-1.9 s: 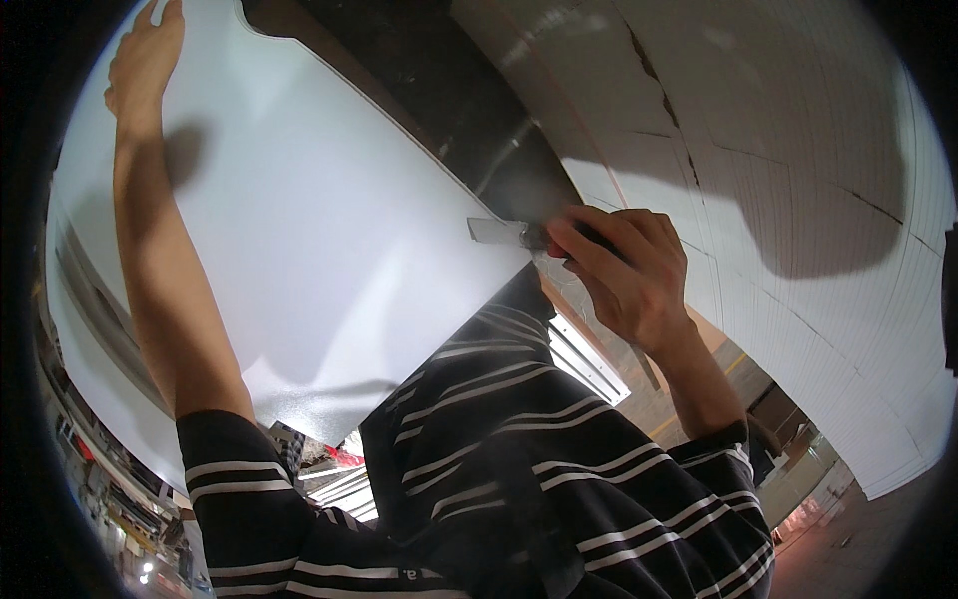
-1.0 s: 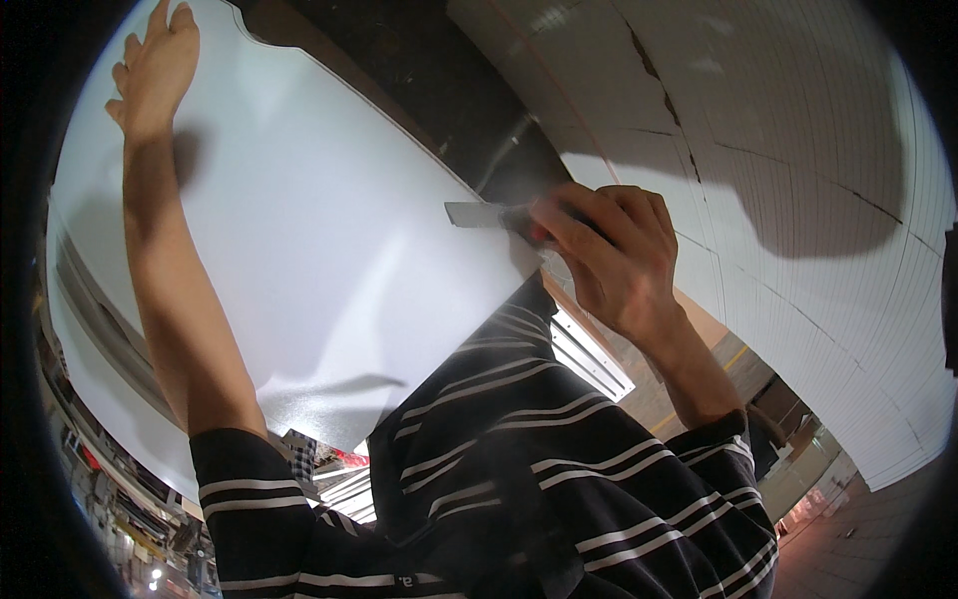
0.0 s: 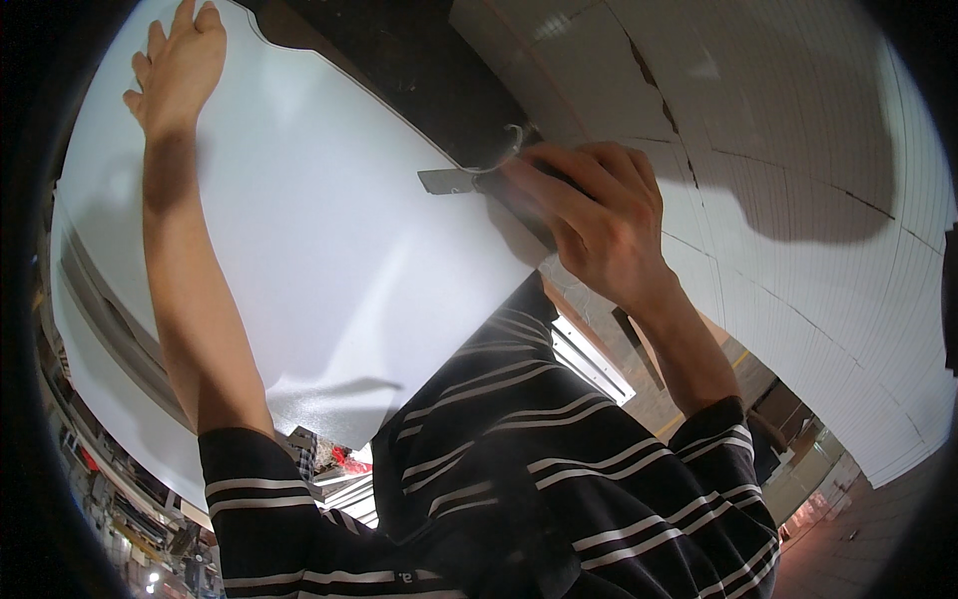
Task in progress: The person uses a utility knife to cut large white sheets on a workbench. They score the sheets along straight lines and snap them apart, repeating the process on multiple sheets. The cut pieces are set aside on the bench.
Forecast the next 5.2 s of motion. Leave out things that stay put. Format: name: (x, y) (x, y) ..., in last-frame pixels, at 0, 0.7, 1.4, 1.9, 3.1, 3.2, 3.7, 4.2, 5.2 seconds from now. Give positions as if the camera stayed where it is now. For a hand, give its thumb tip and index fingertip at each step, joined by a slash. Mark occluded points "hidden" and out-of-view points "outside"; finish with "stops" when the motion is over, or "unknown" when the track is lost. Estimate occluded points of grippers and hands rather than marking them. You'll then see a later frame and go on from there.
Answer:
red and black utility knife: (504, 183) (495, 178) (489, 164) (466, 136) (374, 57) (377, 56) (398, 72) (402, 72) (350, 59)
white notched panel: (337, 225) (331, 225) (337, 220) (334, 212) (288, 185) (293, 188) (272, 192) (277, 201) (273, 200)
thin curled white trim strip: (512, 153) (508, 142) (509, 132) (490, 101) (370, 6) (371, 8) (394, 25) (415, 31) (310, 87)
left hand: (202, 16)/outside (180, 19)/outside (185, 21)/outside (191, 19)/outside (176, 34)/(174, 9) (172, 38)/(171, 17) unknown
right hand: (544, 185)/(511, 168) (522, 196)/(505, 167) (535, 174)/(502, 152) (510, 147)/(479, 124) (402, 67)/(374, 45) (407, 65)/(374, 45) (434, 81)/(393, 52) (431, 76)/(398, 56) (393, 50)/(347, 41)

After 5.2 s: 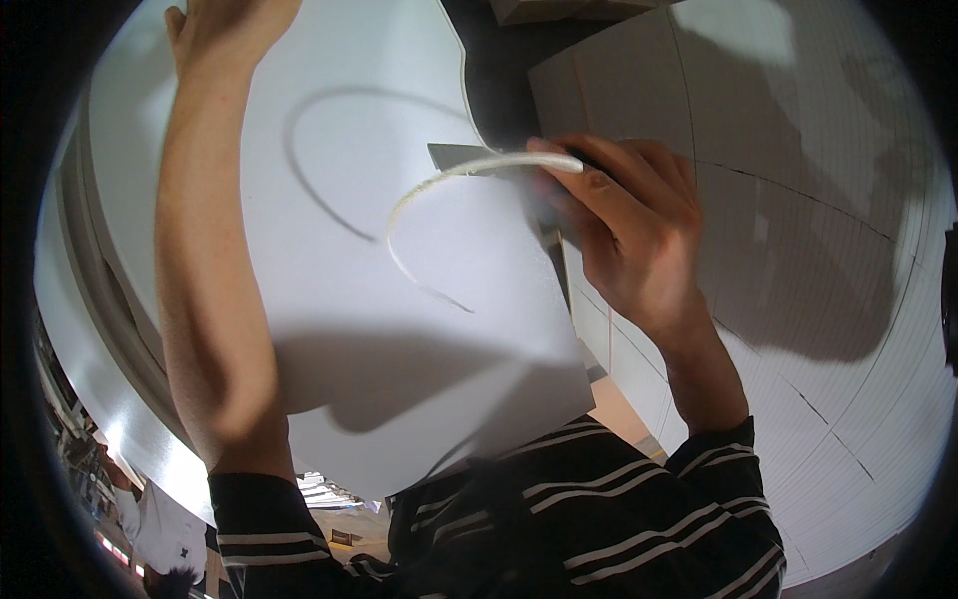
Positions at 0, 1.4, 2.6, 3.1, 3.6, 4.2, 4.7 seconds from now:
red and black utility knife: (530, 169) (499, 95) (506, 73) (494, 41) outside outside outside
white notched panel: (344, 232) (341, 199) (342, 193) (342, 201) (327, 208) (333, 174) (322, 147)
thin curled white trim strip: (472, 166) (361, 67) (357, 19) (349, 10) outside outside outside
right hand: (570, 185)/(544, 156) (528, 125)/(514, 78) (530, 102)/(514, 60) (516, 63)/(501, 28) outside outside outside

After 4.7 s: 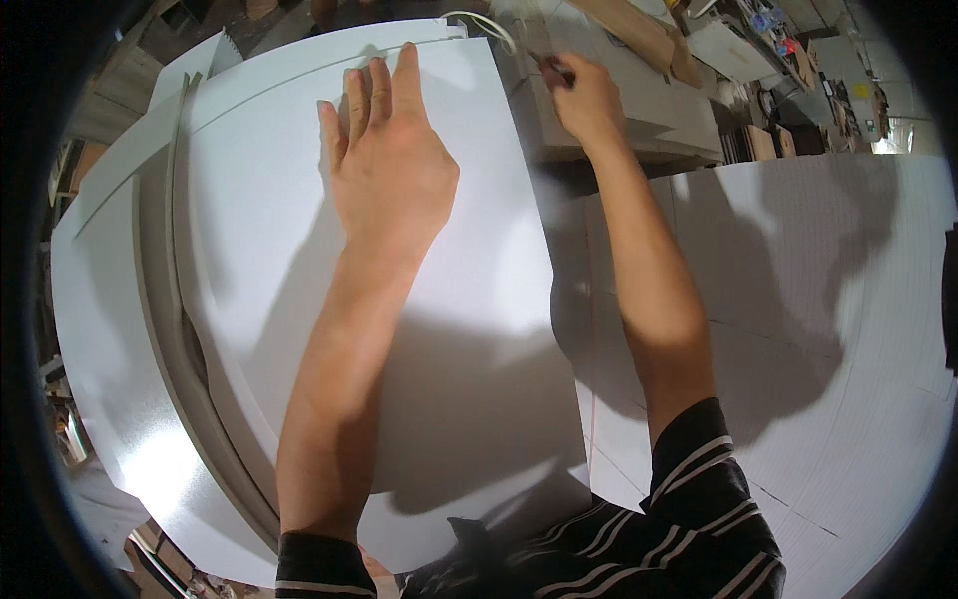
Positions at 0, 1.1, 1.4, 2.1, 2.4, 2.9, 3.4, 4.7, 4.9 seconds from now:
red and black utility knife: (555, 69) (575, 326) (592, 267) (511, 78) (512, 88) (567, 290) (510, 90) (520, 303) (518, 312)
white notched panel: (404, 285) (399, 345) (396, 332) (396, 306) (391, 322) (384, 322) (376, 307) (373, 327) (379, 337)
left hand: (409, 124)/(408, 57) (455, 141)/(435, 93) (419, 131)/(403, 92) (409, 133)/(394, 96) (405, 137)/(389, 97) (397, 134)/(382, 97) (387, 126)/(375, 92) (395, 122)/(380, 81) (404, 121)/(384, 76)
right hand: (545, 78)/(548, 70) (569, 355)/(540, 331) (595, 220)/(570, 216) (511, 88)/(493, 65) (508, 90)/(487, 70) (518, 306)/(487, 292) (505, 98)/(495, 70) (529, 321)/(516, 295) (514, 316)/(503, 292)

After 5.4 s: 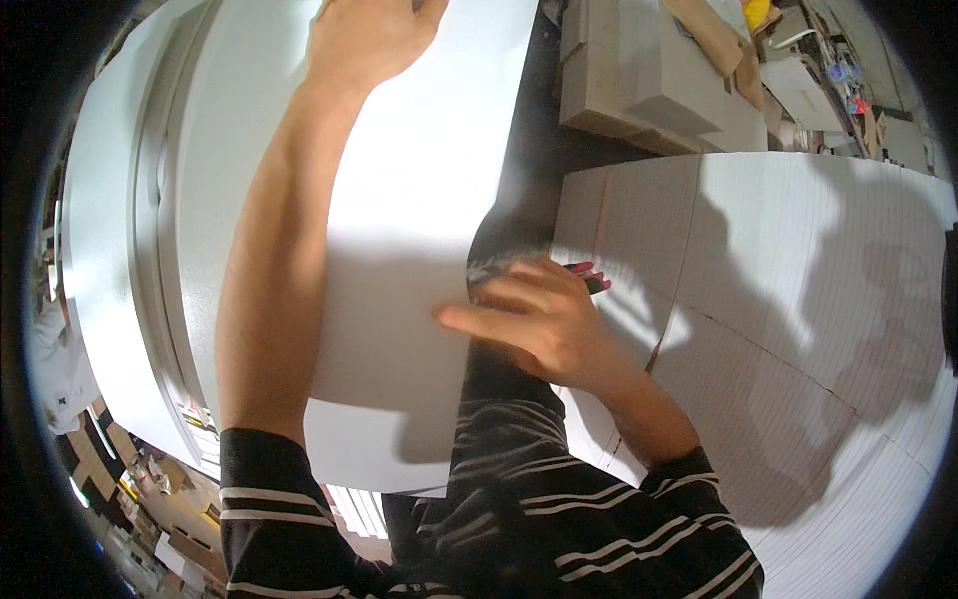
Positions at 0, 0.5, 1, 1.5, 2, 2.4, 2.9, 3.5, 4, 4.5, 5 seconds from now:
red and black utility knife: (551, 276) (489, 189) (532, 310) (501, 325) (494, 483) (506, 324) (484, 323) (496, 489) (459, 422) (518, 305) (507, 269)
white notched panel: (344, 217) (335, 218) (332, 215) (342, 200) (351, 190) (342, 180) (343, 170) (345, 159) (333, 220) (318, 247) (309, 236)
right hand: (492, 323)/(446, 309) (485, 205)/(477, 163) (478, 354)/(428, 355) (470, 324)/(432, 301) (439, 495)/(411, 492) (508, 336)/(498, 304) (472, 332)/(453, 305) (459, 491)/(449, 475) (426, 425)/(436, 411) (483, 296)/(480, 291) (481, 253)/(492, 263)

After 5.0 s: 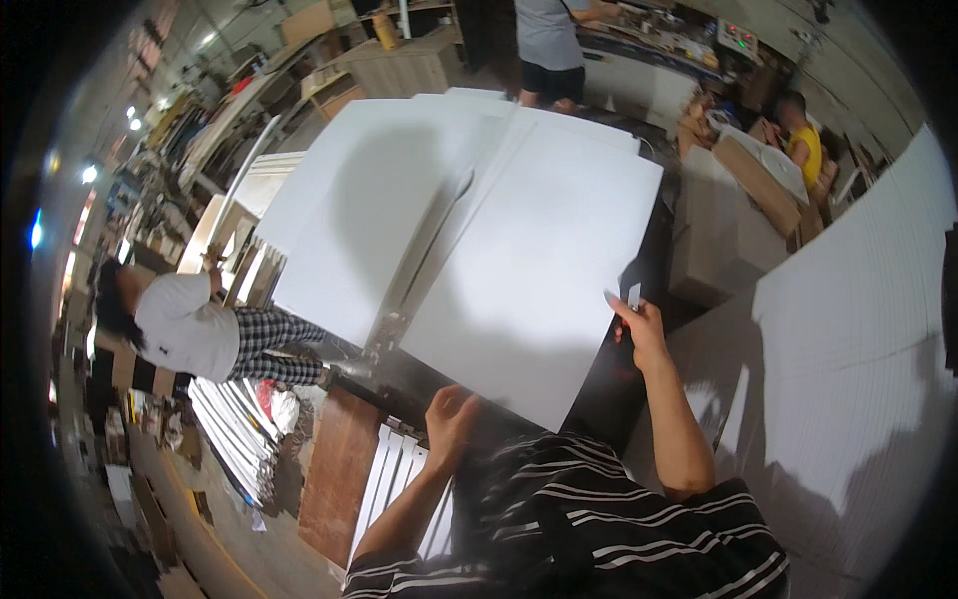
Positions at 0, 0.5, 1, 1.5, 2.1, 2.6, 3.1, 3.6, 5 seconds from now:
red and black utility knife: (627, 311) (657, 307) (641, 316) (584, 313) (494, 266) (494, 261) (493, 302) (516, 394) (448, 361)
white notched panel: (531, 262) (562, 282) (447, 187) (425, 212) (390, 228) (379, 215) stops
white notched panel: (367, 210) (367, 210) (367, 210) (367, 210) (367, 210) (367, 210) (367, 210) (367, 210) (305, 171)
left hand: (471, 399)/(465, 390) (506, 406)/(501, 386) (354, 258)/(356, 259) (336, 275)/(348, 271) (348, 294)/(362, 300) (328, 311)/(315, 313) (304, 327)/(296, 334) (264, 244)/(258, 243) (294, 186)/(299, 193)
right hand: (616, 298)/(619, 309) (635, 290)/(644, 299) (627, 284)/(624, 283) (568, 254)/(559, 254) (466, 229)/(478, 227) (455, 249)/(472, 237) (455, 294)/(465, 269) (513, 355)/(505, 351) (430, 333)/(450, 330)

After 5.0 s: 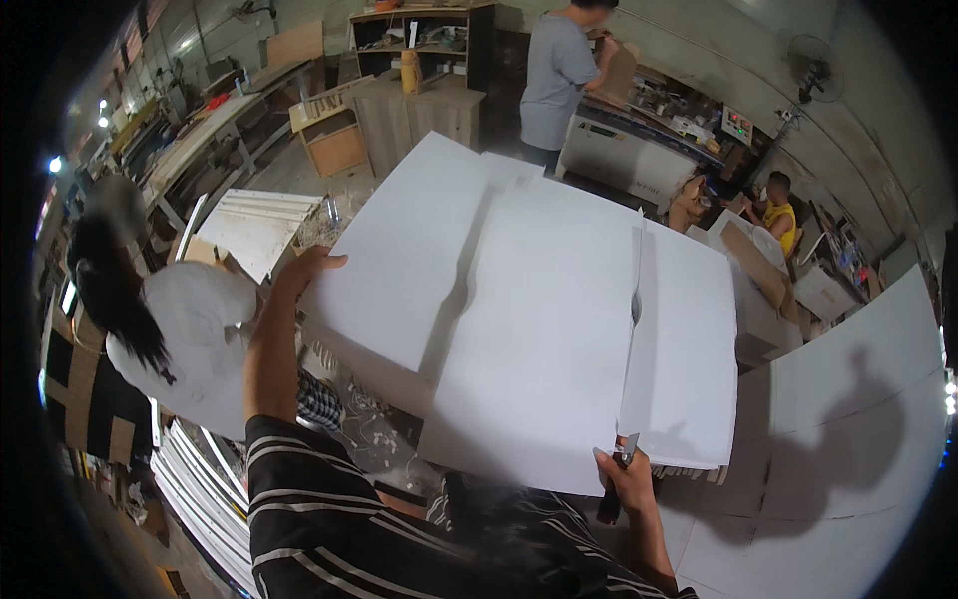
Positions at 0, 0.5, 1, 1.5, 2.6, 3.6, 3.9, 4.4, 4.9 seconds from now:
red and black utility knife: (618, 476) (617, 484) (620, 488) (718, 485) (755, 519) (749, 500) (745, 500) (740, 494) (720, 506)
white notched panel: (401, 252) (376, 215) (383, 200) (693, 375) (664, 412) (655, 427) (658, 425) (675, 414) (680, 407)
left hand: (345, 259)/(343, 266) (280, 247)/(284, 252) (233, 247)/(239, 248) (602, 398)/(599, 399) (745, 409)/(733, 403) (741, 411)/(733, 407) (739, 410)/(731, 406) (736, 403)/(725, 399) (718, 421)/(714, 412)
right hand: (597, 455)/(603, 446) (596, 462)/(602, 453) (622, 462)/(613, 451) (727, 463)/(715, 463) (757, 523)/(749, 514) (754, 509)/(753, 496) (751, 510)/(749, 495) (746, 499)/(744, 491) (722, 512)/(721, 505)

